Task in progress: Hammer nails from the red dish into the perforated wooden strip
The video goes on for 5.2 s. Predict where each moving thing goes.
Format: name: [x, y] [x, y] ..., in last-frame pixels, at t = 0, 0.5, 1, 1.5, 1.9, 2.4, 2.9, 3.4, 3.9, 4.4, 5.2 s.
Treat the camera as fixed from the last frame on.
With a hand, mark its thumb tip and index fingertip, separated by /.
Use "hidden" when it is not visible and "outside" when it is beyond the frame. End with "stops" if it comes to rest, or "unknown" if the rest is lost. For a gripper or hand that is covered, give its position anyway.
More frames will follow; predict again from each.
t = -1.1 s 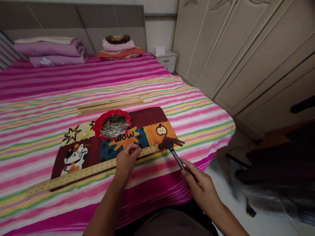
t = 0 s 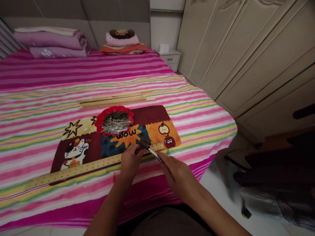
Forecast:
claw hammer: [155, 154] [173, 156] [176, 158] [179, 160] [176, 160] [175, 162] [174, 163] [153, 157] [161, 155] [178, 159] [175, 161]
steel nail: hidden hidden hidden [118, 124] [123, 140] [135, 149] [137, 150] [137, 150] [139, 151] hidden hidden
left hand: [143, 149]/[143, 151] [127, 143]/[129, 141] [119, 125]/[121, 126] [118, 123]/[118, 126] [124, 143]/[123, 139] [137, 149]/[135, 148] [139, 149]/[138, 148] [138, 150]/[139, 152] [138, 151]/[139, 150] [116, 129]/[115, 133] [106, 129]/[102, 126]
right hand: [164, 166]/[156, 152] [180, 168]/[175, 155] [183, 172]/[178, 158] [186, 173]/[181, 160] [183, 173]/[178, 160] [183, 175]/[176, 162] [182, 175]/[175, 162] [161, 168]/[153, 154] [169, 167]/[163, 153] [183, 174]/[180, 160] [179, 176]/[176, 162]

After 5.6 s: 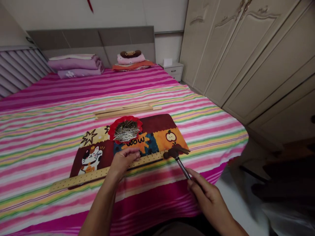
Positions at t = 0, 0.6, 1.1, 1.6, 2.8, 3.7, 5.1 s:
claw hammer: [183, 168] [181, 169] [179, 171] [176, 172] [179, 167] [175, 171] [176, 172]
steel nail: hidden hidden hidden hidden hidden [121, 136] [137, 157]
left hand: [141, 153]/[139, 150] [143, 155]/[141, 153] [142, 155]/[141, 153] [143, 157]/[143, 156] [126, 138]/[129, 137] [123, 135]/[122, 137] [139, 157]/[135, 157]
right hand: [189, 181]/[184, 169] [188, 181]/[181, 171] [185, 183]/[178, 171] [183, 183]/[176, 171] [185, 180]/[180, 166] [182, 184]/[177, 171] [183, 184]/[176, 171]

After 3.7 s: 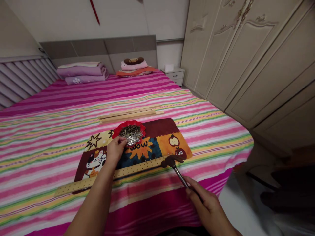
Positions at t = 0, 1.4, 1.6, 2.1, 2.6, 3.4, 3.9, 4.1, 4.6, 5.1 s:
claw hammer: [180, 176] [181, 178] [180, 178] [179, 178] [160, 171] [177, 175] [179, 177] [179, 177] [177, 179] [176, 183]
steel nail: [125, 140] [141, 162] [142, 162] [144, 164] [144, 164] hidden hidden hidden hidden hidden
steel nail: hidden hidden hidden hidden hidden hidden hidden hidden [116, 147] [132, 161]
left hand: [127, 140]/[126, 141] [143, 161]/[140, 162] [144, 161]/[141, 162] [145, 163]/[143, 164] [143, 164]/[143, 167] [127, 148]/[128, 145] [129, 141]/[130, 143] [128, 140]/[129, 142] [118, 146]/[116, 146] [134, 160]/[132, 160]
right hand: [187, 190]/[182, 176] [188, 190]/[180, 177] [187, 190]/[180, 177] [187, 190]/[179, 177] [168, 182]/[160, 168] [184, 188]/[177, 174] [186, 189]/[180, 176] [187, 189]/[180, 177] [185, 193]/[178, 179] [183, 194]/[176, 182]

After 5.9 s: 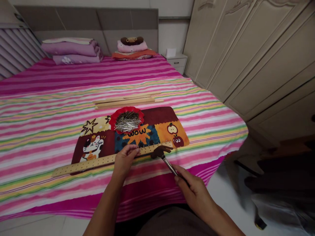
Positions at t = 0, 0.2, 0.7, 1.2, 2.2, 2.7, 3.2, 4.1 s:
claw hammer: [170, 166] [165, 163] [148, 155] [173, 156] [175, 163] [173, 166] [170, 168] [168, 170]
steel nail: hidden hidden hidden hidden [121, 127] [118, 134] [124, 151] [132, 152]
left hand: [140, 148]/[137, 147] [138, 149]/[136, 148] [137, 150]/[137, 151] [126, 135]/[127, 134] [122, 126]/[121, 127] [119, 135]/[115, 133] [124, 152]/[123, 149] [133, 151]/[133, 151]
right hand: [177, 177]/[170, 165] [172, 173]/[164, 162] [155, 164]/[147, 153] [180, 168]/[174, 155] [181, 175]/[175, 164] [179, 178]/[173, 166] [176, 178]/[169, 168] [174, 180]/[167, 168]

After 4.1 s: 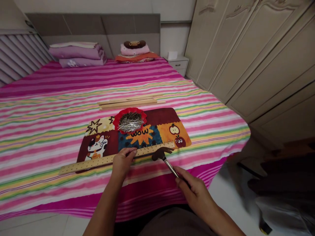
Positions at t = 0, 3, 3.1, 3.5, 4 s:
claw hammer: [171, 168] hidden [165, 178] [166, 175] [168, 173]
perforated wooden strip: [113, 159] [113, 159] [113, 159] [114, 159] [123, 151]
left hand: [136, 150]/[136, 150] [116, 188]/[118, 182] [108, 185]/[108, 180] [118, 159]/[117, 151] [127, 151]/[128, 146]

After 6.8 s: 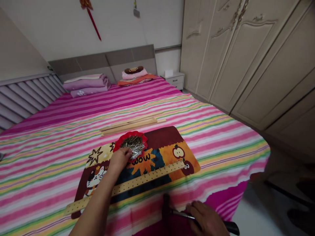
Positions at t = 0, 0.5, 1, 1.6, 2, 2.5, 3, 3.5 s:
claw hammer: [184, 215] [181, 217] [180, 216] [174, 226] [152, 190] [151, 193] [175, 217] [175, 216]
steel nail: [131, 151] [136, 174] [136, 180] [139, 181] [138, 181] [137, 182] hidden hidden
left hand: [130, 152]/[131, 155] [139, 171]/[136, 171] [138, 178]/[136, 178] [138, 180]/[139, 180] [138, 181]/[140, 181] [137, 182]/[138, 181] [124, 157]/[126, 155] [124, 153]/[126, 154]
right hand: [193, 216]/[184, 209] [190, 218]/[183, 216] [188, 218]/[183, 215] [183, 232]/[176, 224] [159, 200]/[149, 183] [159, 206]/[149, 189] [180, 226]/[171, 209] [181, 225]/[171, 210]

